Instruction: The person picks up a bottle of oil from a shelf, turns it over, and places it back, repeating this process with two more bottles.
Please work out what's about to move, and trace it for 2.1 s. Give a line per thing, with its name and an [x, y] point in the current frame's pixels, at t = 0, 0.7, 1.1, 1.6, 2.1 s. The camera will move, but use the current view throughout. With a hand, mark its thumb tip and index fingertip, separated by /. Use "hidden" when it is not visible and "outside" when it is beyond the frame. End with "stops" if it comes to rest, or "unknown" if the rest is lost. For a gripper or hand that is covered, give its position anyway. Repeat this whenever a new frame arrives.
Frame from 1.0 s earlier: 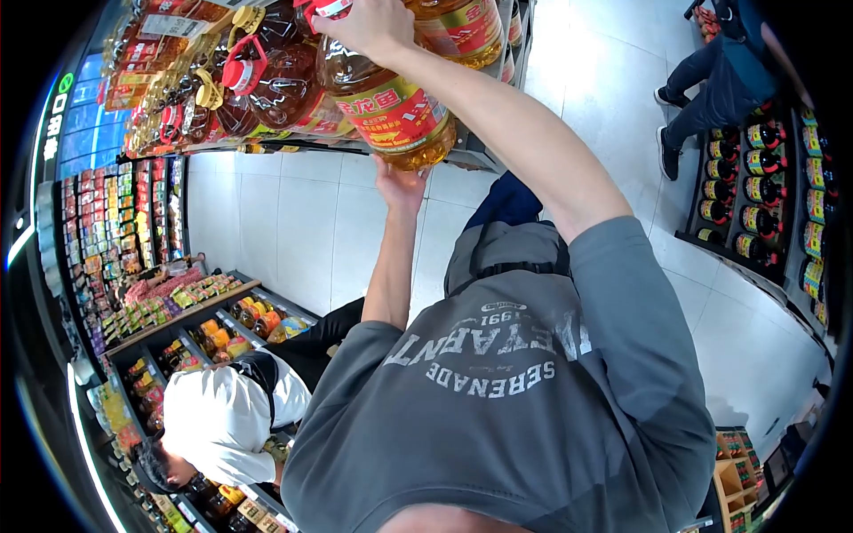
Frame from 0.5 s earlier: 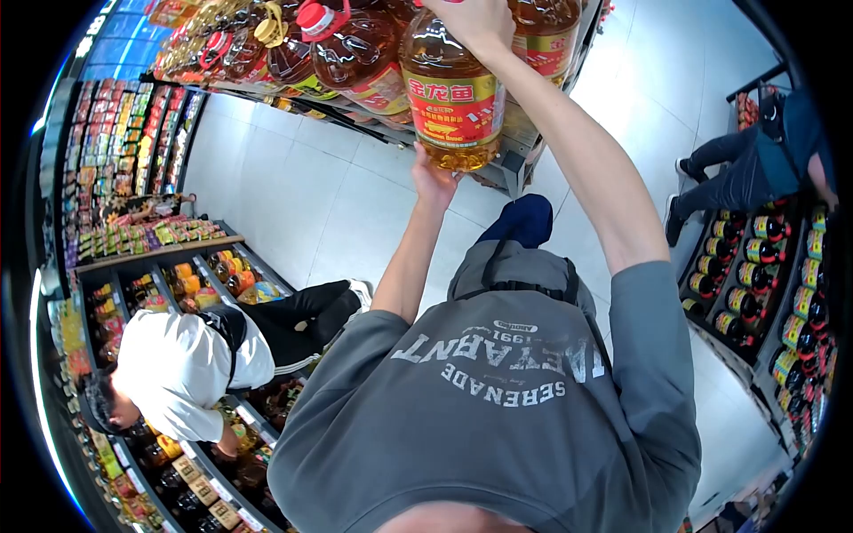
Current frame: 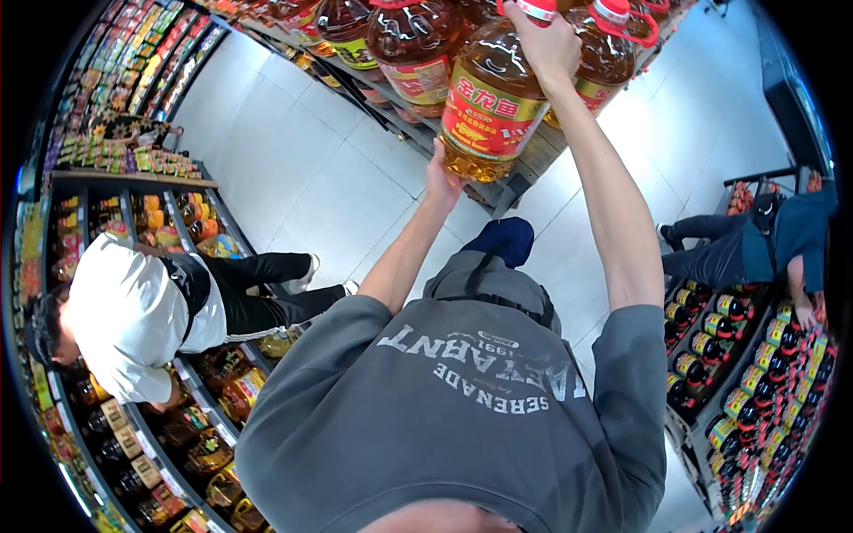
large oil bottle with red label and cap: [494, 97] [477, 90] [467, 89] [463, 77] [465, 74]
left hand: [435, 139]/[459, 133] [430, 147]/[453, 141] [437, 153]/[454, 151] [411, 129]/[443, 134] [414, 125]/[439, 115]
right hand: [511, 0]/[533, 6] [479, 2]/[498, 6] [474, 7]/[480, 10] outside outside

